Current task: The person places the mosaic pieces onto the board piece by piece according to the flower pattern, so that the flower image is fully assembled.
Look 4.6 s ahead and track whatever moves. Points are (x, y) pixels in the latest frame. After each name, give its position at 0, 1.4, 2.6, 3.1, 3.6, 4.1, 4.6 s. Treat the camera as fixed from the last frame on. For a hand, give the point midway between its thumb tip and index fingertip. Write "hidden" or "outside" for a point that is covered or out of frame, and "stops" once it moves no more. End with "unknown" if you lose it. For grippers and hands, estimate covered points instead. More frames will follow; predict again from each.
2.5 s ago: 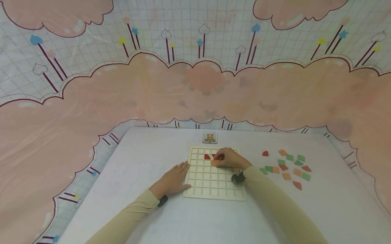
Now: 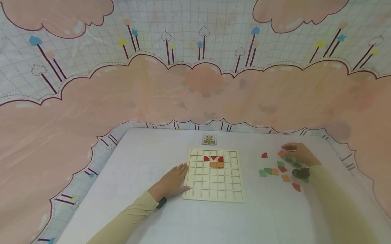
orange square tile: (282, 155) (276, 155) (269, 152) (250, 152) (229, 154) (213, 160) (207, 163)
right hand: (277, 151) (271, 155) (264, 154) (247, 153) (224, 155) (209, 161) (204, 164)

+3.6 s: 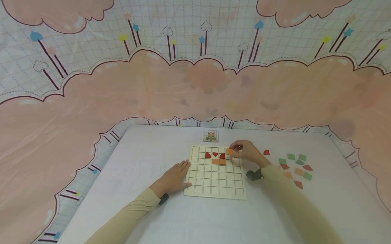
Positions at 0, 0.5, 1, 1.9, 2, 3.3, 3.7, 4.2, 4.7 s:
orange square tile: (230, 152) (215, 157) (209, 161) stops
right hand: (226, 153) (210, 158) (206, 161) (206, 161) (206, 161) (241, 152) (263, 156) (274, 167) (274, 170)

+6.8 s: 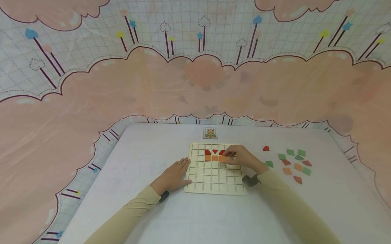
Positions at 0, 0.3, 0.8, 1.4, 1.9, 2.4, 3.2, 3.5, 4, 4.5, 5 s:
orange square tile: (225, 159) (217, 161) (215, 163) stops
right hand: (220, 160) (214, 162) (212, 164) (213, 165) (213, 165) (222, 158) (264, 156) (265, 162) stops

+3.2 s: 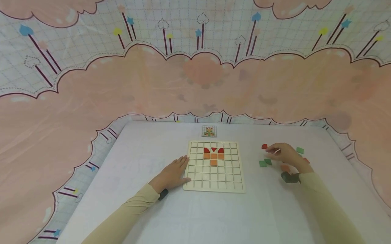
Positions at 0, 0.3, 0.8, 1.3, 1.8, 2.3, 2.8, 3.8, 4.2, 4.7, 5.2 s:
green quarter-circle tile: (268, 161) (268, 161) (268, 160) (269, 159) (270, 158) (269, 158) (267, 157) (228, 156) (222, 161) stops
right hand: (262, 155) (264, 160) (264, 160) (265, 159) (265, 160) (265, 160) (263, 160) (224, 157) (218, 162) stops

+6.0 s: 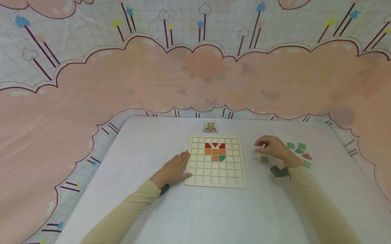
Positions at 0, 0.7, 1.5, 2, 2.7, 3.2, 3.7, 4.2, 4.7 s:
green quarter-circle tile: (299, 151) (299, 151) (299, 151) (297, 151) (297, 151) (298, 151) (294, 148) (273, 146) (240, 149)
right hand: (252, 149) (290, 148) (296, 152) (295, 152) (294, 153) (294, 153) (288, 149) (269, 149) (237, 151)

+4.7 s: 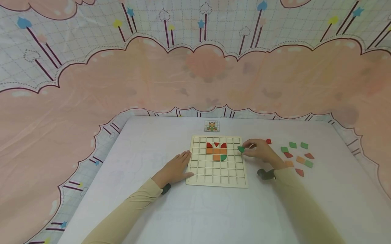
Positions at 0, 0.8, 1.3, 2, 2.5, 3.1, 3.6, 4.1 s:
green quarter-circle tile: (241, 149) (213, 154) (210, 156) stops
right hand: (239, 151) (210, 156) (207, 158) (207, 158) (208, 158) (209, 157) (221, 153) (241, 152)

